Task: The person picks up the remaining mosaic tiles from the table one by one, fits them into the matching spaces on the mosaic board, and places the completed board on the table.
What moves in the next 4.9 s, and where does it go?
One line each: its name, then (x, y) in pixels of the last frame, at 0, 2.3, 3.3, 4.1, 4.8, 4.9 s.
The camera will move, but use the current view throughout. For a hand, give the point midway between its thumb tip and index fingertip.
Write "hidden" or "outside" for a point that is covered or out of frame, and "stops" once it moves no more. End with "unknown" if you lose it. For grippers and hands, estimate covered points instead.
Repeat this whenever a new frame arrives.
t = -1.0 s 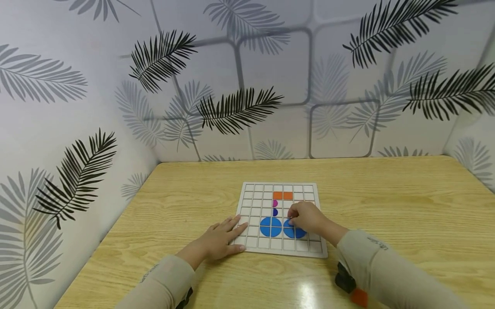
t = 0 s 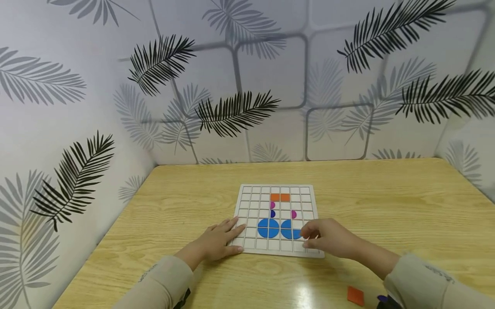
blue quarter-circle tile: hidden hidden (343, 302) (328, 259) (316, 234) (316, 232)

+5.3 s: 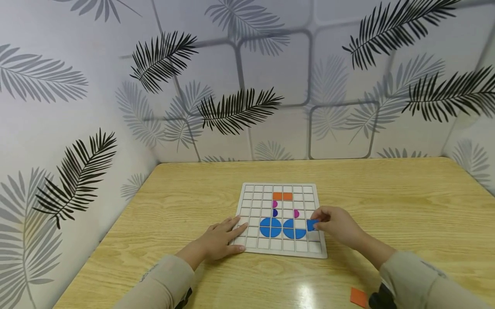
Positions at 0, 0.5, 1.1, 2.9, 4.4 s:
blue quarter-circle tile: (312, 225) (306, 220) (304, 219) (299, 223) (300, 224)
right hand: (309, 217) (302, 211) (299, 210) (294, 216) (328, 242)

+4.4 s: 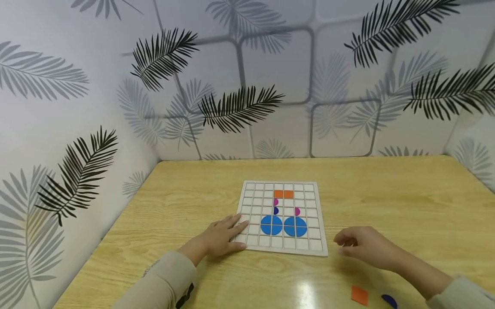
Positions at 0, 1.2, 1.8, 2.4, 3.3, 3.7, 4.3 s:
dark blue semicircle tile: (390, 300) (389, 299) (388, 302) (377, 286) (345, 245) (331, 228) (318, 211)
right hand: (329, 240) (376, 291) (377, 292) (369, 277) (335, 234) (324, 220) (314, 204)

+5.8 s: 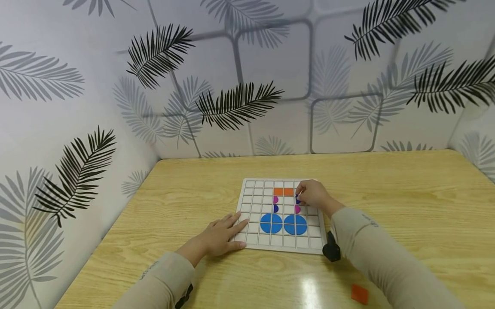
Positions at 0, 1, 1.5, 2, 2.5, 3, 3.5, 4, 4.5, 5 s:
right hand: (295, 194) (295, 194) (300, 197) (310, 204) (319, 220) (333, 248) (346, 268) (351, 282) (348, 284) (344, 279)

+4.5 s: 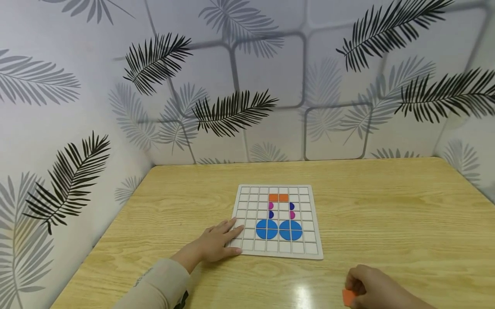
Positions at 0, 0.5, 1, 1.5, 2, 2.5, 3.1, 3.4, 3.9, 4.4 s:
orange square tile: (350, 298) (348, 295) (338, 274) (323, 241) (317, 219) (309, 206) (301, 197) (298, 196) (294, 197) hidden
right hand: (343, 287) (339, 282) (330, 261) (318, 231) (313, 210) (307, 198) (299, 191) (296, 190) (293, 191) unknown

